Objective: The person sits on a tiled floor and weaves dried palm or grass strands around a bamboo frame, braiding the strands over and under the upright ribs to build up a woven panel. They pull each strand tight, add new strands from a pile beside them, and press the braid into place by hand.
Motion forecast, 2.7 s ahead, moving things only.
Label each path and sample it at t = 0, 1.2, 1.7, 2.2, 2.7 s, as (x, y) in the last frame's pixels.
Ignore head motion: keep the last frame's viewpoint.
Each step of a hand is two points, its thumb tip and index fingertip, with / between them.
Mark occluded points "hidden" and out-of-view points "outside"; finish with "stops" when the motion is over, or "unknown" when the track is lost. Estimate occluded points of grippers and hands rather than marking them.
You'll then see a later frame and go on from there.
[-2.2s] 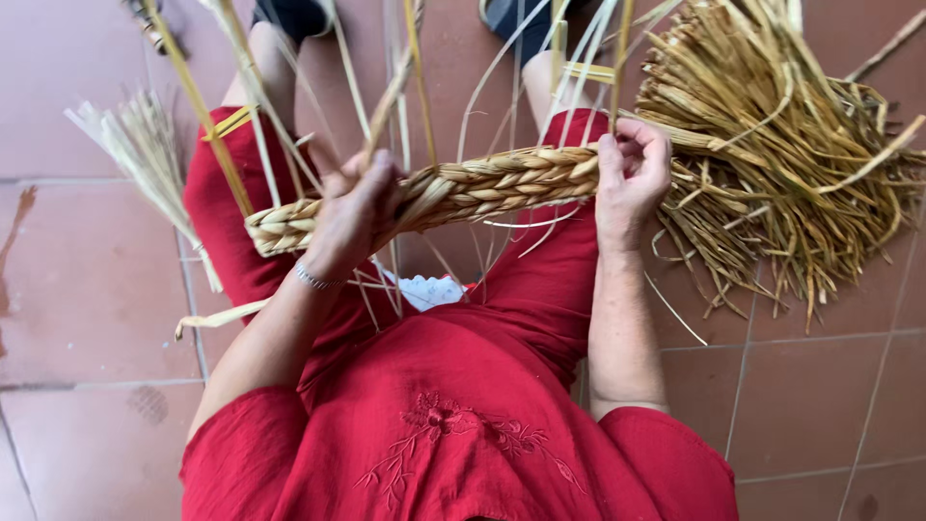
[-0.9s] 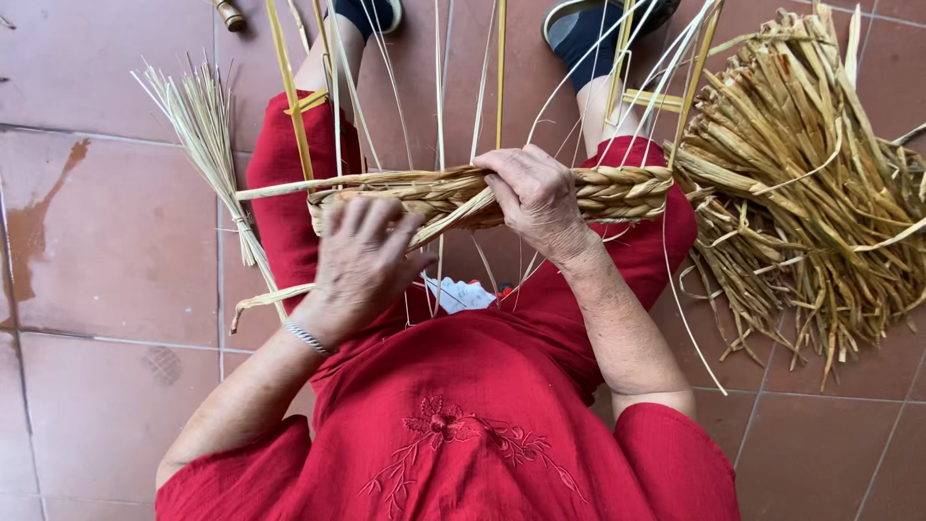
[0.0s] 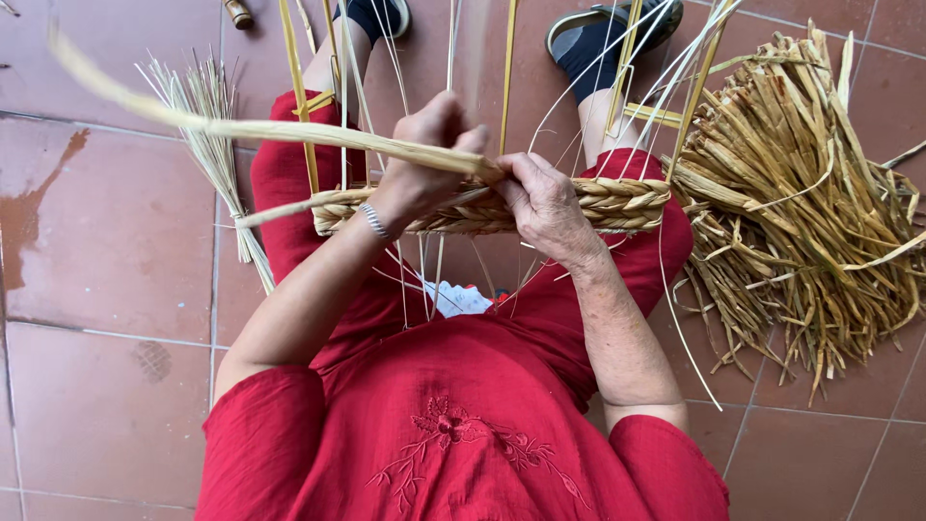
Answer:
left hand: (473, 124)/(462, 129) (415, 219)/(388, 202) (395, 187)/(396, 169) (465, 130)/(446, 118) (423, 204)/(418, 162)
right hand: (502, 177)/(495, 164) (476, 159)/(470, 129) (458, 184)/(454, 167) (476, 162)/(468, 152) (451, 164)/(449, 160)

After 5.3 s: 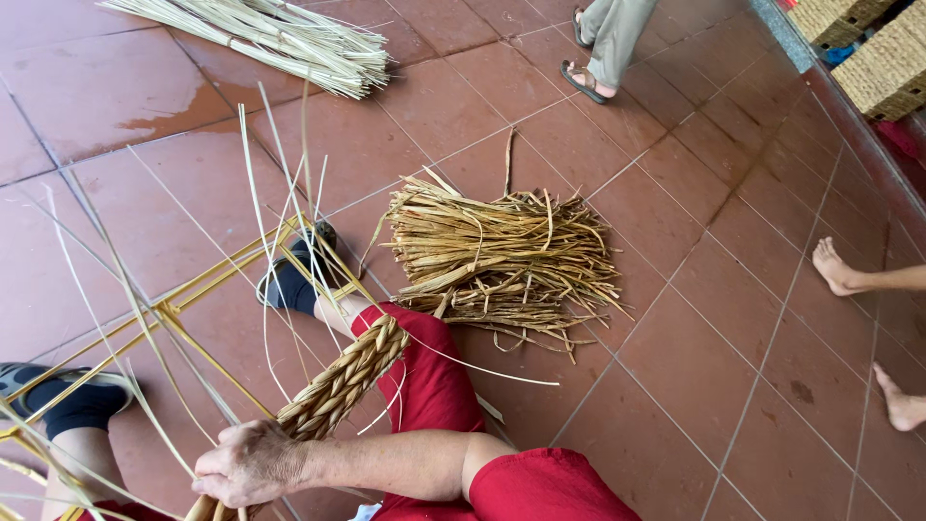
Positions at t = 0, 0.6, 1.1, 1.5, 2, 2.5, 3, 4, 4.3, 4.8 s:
basket frame with braided panel: (289, 427) (290, 423) (271, 423) (260, 424) (285, 410) (278, 415) (295, 427) (273, 502) (279, 461) (286, 375)
flat dried tan strand: hidden hidden hidden hidden hidden hidden hidden (441, 240) (447, 255) (281, 421)
left hand: (168, 470)/(150, 474) outside (155, 509)/(136, 505) outside (177, 453)/(176, 462) (171, 511)/(140, 512) outside outside outside (171, 443)/(189, 415)
right hand: (200, 497)/(199, 492) (209, 470)/(187, 469) (214, 467)/(190, 465) (214, 462)/(195, 458) (219, 442)/(201, 438) (211, 469)/(197, 465) (243, 430)/(234, 421) (446, 250)/(438, 242) (446, 259)/(449, 252) (334, 419)/(324, 403)

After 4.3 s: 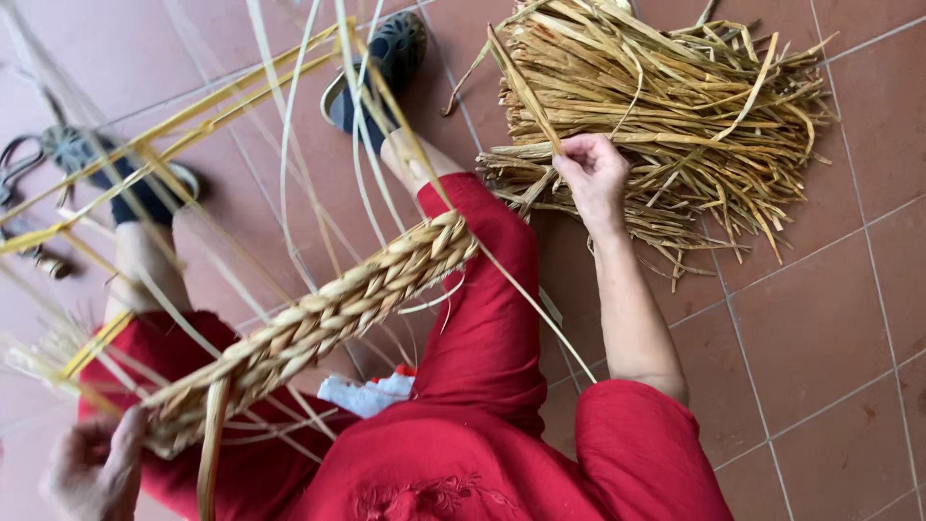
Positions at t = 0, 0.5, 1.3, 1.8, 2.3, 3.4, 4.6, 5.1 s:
basket frame with braided panel: (307, 330) (272, 338) (278, 309) (301, 296) (282, 304) (287, 303) (264, 311) (275, 308)
flat dried tan strand: (558, 148) (249, 411) (108, 386) (121, 377) (133, 378) (202, 369) (210, 454) (214, 454)
left hand: (125, 414)/(109, 431) (99, 433)/(128, 392) (183, 342)/(163, 342) (245, 321)/(220, 325) (216, 400)/(200, 378) (211, 364)/(202, 355) (140, 374)/(109, 373) (187, 376)/(172, 343)
right hand: (555, 153)/(564, 145) (326, 400)/(311, 391) (216, 327)/(209, 321) (227, 305)/(225, 298) (200, 307)/(168, 311) (213, 313)/(210, 308) (195, 332)/(186, 330) (202, 333)/(194, 333)

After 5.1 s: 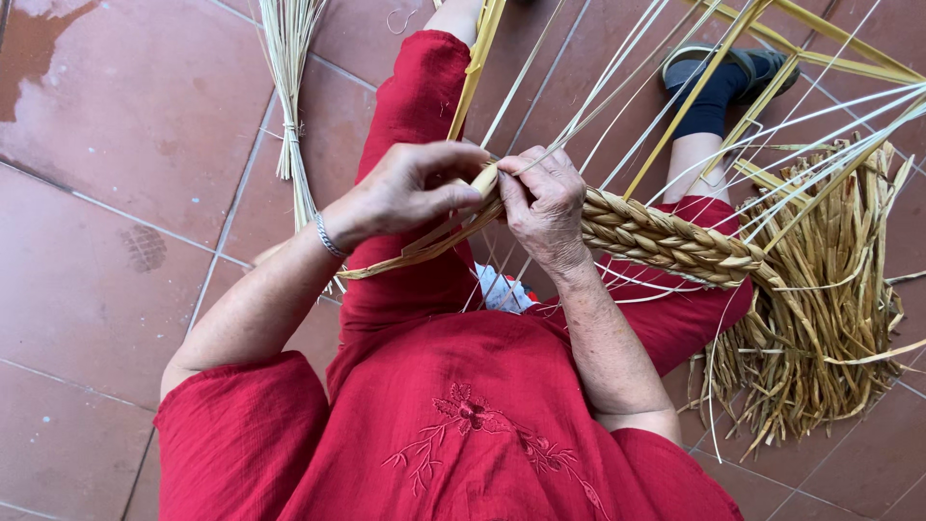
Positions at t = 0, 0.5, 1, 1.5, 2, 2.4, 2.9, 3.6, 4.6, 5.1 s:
flat dried tan strand: (412, 256) (380, 222) (413, 251) (445, 204) (407, 76) (458, 19) (359, 98) (414, 151) (442, 40) (413, 175)
left hand: (473, 192)/(482, 155) (495, 200)/(494, 176) (423, 154)/(422, 144) (432, 224)/(428, 209) (453, 171)/(463, 152) (510, 110)/(501, 93) (419, 160)/(450, 167) (391, 148)/(384, 134) (416, 177)/(426, 157) (449, 101)/(458, 73)
right hand: (502, 170)/(503, 166) (500, 173)/(499, 168) (511, 153)/(515, 156) (496, 143)/(495, 124) (489, 156)/(494, 147) (505, 157)/(498, 144) (481, 150)/(485, 147) (476, 139)/(504, 109) (476, 135)/(495, 102) (429, 147)/(447, 140)

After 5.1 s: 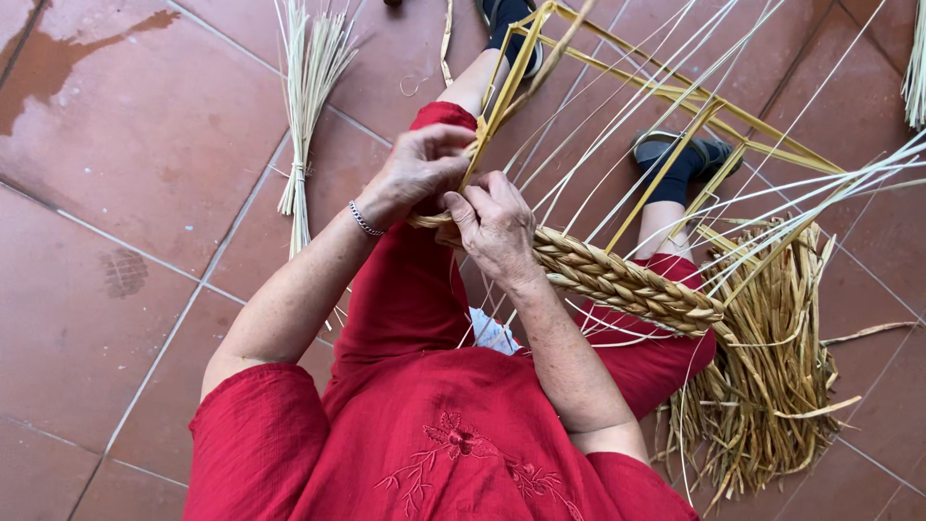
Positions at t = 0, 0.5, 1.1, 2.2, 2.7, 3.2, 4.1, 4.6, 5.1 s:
tied bundle of long thin reeds: (299, 165) (299, 165) (299, 165) (299, 165) (299, 165) (281, 153) (94, 69) (317, 111) (118, 64)
flat dried tan strand: (427, 220) (386, 201) stops
left hand: (462, 157)/(471, 135) (366, 130)/(376, 141) (346, 115)/(349, 119) (361, 67)/(366, 66) (228, 116)/(234, 114) (296, 180)/(285, 170) (149, 126)/(131, 105) (322, 192)/(325, 164) (130, 183)/(78, 139)
right hand: (445, 196)/(461, 191) (577, 231)/(571, 222) (653, 212)/(658, 203) (831, 416)/(833, 404) unknown

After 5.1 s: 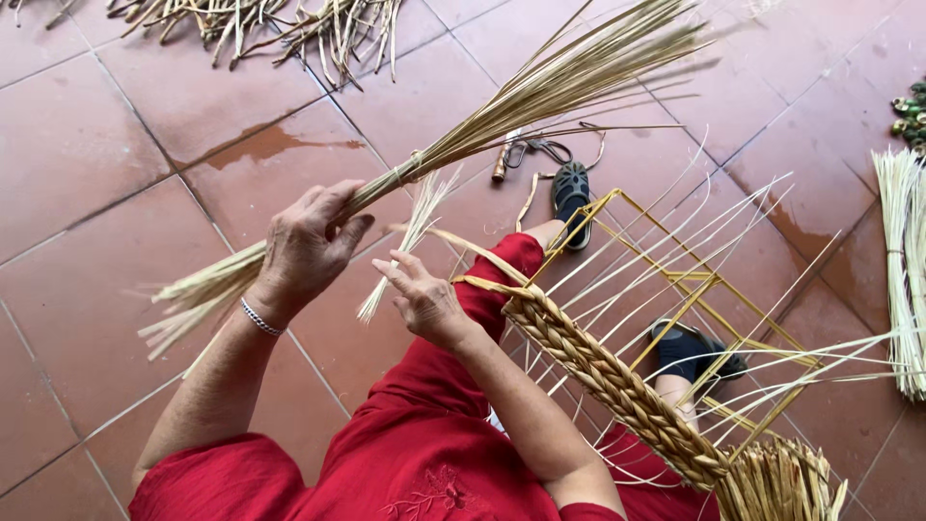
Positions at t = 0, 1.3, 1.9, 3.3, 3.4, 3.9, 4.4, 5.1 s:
basket frame with braided panel: (615, 388) (615, 388) (615, 388) (602, 389) (600, 393) (597, 401) stops
tied bundle of long thin reeds: (415, 162) (452, 255) (376, 277) (365, 290) stops
flat dried tan strand: (485, 284) (485, 284) (485, 284) (559, 273) (559, 266) (423, 275) (455, 264) (607, 252)
single thin pale reed: hidden (658, 237) (656, 281) (469, 319) (490, 311) (470, 365) (475, 371) (498, 371)
left hand: (367, 216)/(363, 186) (410, 286)/(416, 282) (373, 279)/(368, 254) (465, 317)/(474, 306) (487, 312)/(493, 301) (511, 318)/(519, 311) (513, 326)/(516, 315) (517, 299)/(506, 280)
right hand: (398, 287)/(388, 262) (730, 240)/(718, 237) (799, 264)/(788, 264) (569, 244)/(565, 231) (572, 242)/(571, 225) (495, 249)/(486, 243) (502, 280)/(502, 264) (542, 291)/(548, 278)

